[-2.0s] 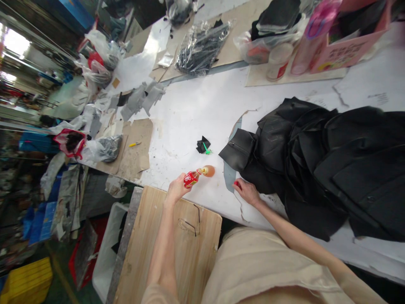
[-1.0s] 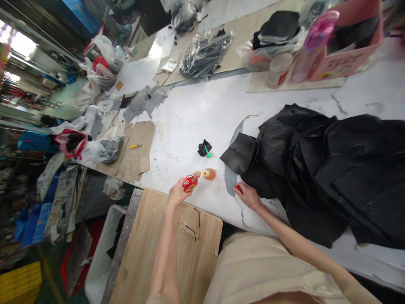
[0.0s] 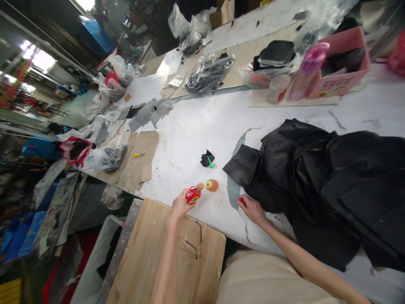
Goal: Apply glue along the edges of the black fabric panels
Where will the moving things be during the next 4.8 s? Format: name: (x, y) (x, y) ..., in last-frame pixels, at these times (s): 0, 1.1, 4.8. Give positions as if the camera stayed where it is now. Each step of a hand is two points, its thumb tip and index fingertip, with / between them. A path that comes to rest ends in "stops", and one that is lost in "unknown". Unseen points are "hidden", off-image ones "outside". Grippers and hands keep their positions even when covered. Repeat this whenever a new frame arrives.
red bottle cap: (240, 199) (240, 200) (246, 206)

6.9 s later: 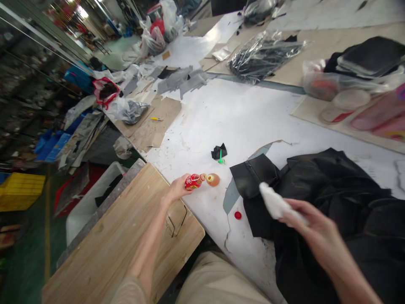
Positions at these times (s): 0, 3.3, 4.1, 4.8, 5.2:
red-labeled plastic bottle: (193, 182) hidden (211, 226) (214, 231) (214, 237)
red bottle cap: (238, 215) (238, 215) (227, 220) (217, 245) (233, 242)
right hand: (266, 211)/(268, 204) (303, 239)/(299, 230) (225, 224)/(223, 213) (221, 252)/(212, 236) (235, 252)/(230, 231)

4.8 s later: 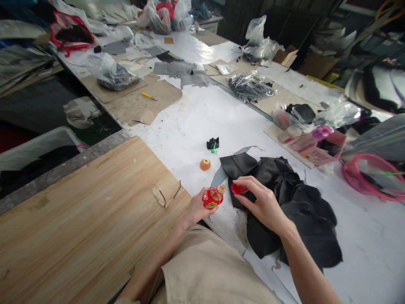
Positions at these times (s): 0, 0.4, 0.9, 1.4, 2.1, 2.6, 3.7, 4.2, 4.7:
red-labeled plastic bottle: (213, 198) (213, 202) (217, 207) (218, 206) (221, 198) (228, 188) (282, 119) (287, 123) (287, 123)
red bottle cap: (237, 188) (250, 184) (231, 200) (234, 199) (237, 190) (240, 179) (291, 108) (297, 114) (300, 113)
left hand: (218, 207)/(214, 193) (218, 213)/(214, 198) (220, 216)/(217, 203) (220, 215)/(218, 201) (219, 209)/(218, 197) (226, 199)/(222, 189) (286, 125)/(278, 119) (285, 131)/(282, 124) (264, 153)/(265, 149)
right hand: (239, 192)/(234, 184) (251, 189)/(250, 177) (232, 201)/(228, 200) (235, 201)/(229, 196) (237, 192)/(232, 189) (239, 177)/(236, 183) unknown

